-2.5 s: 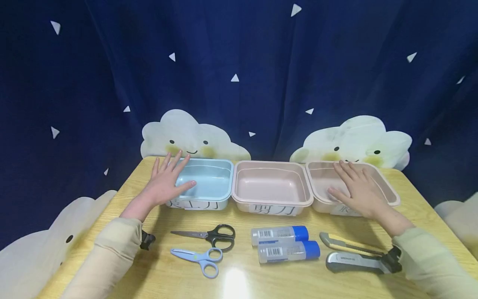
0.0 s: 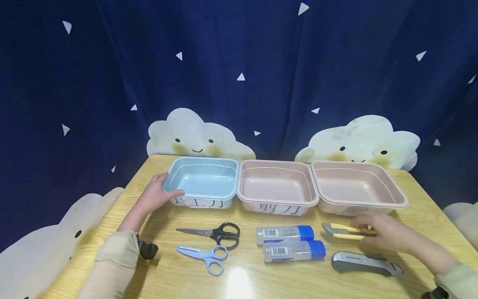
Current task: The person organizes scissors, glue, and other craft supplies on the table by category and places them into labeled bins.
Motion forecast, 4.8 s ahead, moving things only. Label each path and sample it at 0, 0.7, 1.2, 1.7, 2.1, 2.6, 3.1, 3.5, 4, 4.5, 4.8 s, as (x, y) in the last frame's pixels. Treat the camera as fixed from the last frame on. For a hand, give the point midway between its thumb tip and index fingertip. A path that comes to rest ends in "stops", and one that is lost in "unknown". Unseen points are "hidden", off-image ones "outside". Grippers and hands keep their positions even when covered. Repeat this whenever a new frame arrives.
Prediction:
yellow utility knife: (354, 233) (314, 202) (280, 190) (253, 183) (238, 179) (218, 176) (208, 182) (208, 187) (204, 191) stops
right hand: (356, 235) (319, 205) (285, 190) (259, 182) (243, 180) (221, 178) (210, 183) (209, 187) (215, 184) (234, 187) (258, 195)

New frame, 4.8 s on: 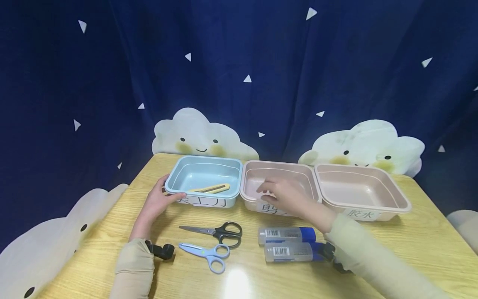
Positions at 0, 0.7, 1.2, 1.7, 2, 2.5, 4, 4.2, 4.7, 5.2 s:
gray and black utility knife: (367, 264) (367, 264) (367, 264) (368, 266) (367, 266) (351, 231) (240, 178) (229, 176) (217, 175) (213, 182)
right hand: (262, 195) (320, 222) (352, 257) (373, 271) (373, 270) (357, 234) (250, 176) (239, 174) (225, 175) (221, 181)

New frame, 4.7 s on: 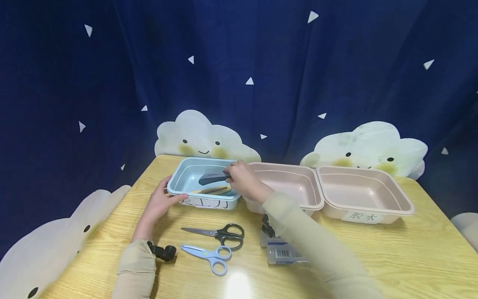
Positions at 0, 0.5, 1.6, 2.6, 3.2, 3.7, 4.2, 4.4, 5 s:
light blue scissors: (211, 256) (211, 256) (211, 256) (211, 256) (210, 254) (221, 235) (244, 213) (256, 205) (278, 187)
right hand: (227, 177) (223, 183) (221, 190) (218, 254) (219, 256) (231, 239) (252, 212) (263, 203) (284, 187)

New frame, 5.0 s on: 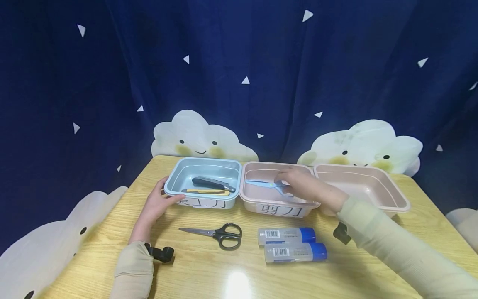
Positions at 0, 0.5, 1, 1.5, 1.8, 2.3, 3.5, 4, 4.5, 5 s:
light blue scissors: (273, 186) (277, 191) (278, 197) stops
black-handled scissors: (216, 233) (216, 233) (216, 233) (216, 233) (216, 233) (216, 233) (220, 229) (234, 213) (258, 190) (275, 180)
right hand: (281, 186) (283, 191) (284, 195) (271, 189) (251, 197) (228, 225) (232, 230) (246, 212) (270, 191) (286, 180)

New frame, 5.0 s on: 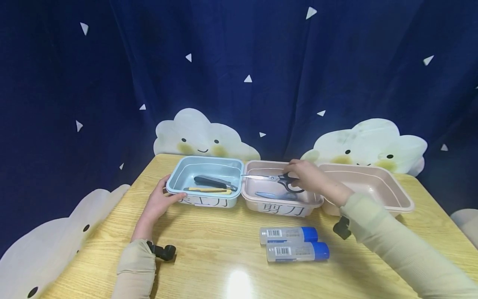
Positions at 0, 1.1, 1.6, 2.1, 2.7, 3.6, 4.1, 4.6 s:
black-handled scissors: (277, 179) (281, 191) stops
clear glue bottle with blue cap: (298, 252) (298, 252) (298, 252) (298, 252) (298, 252) (302, 263) (311, 249) (336, 224)
right hand: (288, 179) (291, 190) (292, 186) (298, 200) (301, 233) (296, 260) (308, 247) (333, 222)

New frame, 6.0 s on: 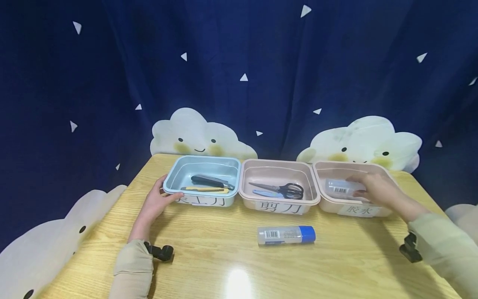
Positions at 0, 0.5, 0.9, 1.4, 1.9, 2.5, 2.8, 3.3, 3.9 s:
clear glue bottle with blue cap: (286, 235) (286, 235) (286, 235) (286, 235) (286, 235) (286, 235) (286, 235) (287, 237) (306, 219)
right hand: (351, 187) (347, 188) (346, 188) (348, 181) (342, 187) (303, 227) (287, 237) (280, 236) (304, 218)

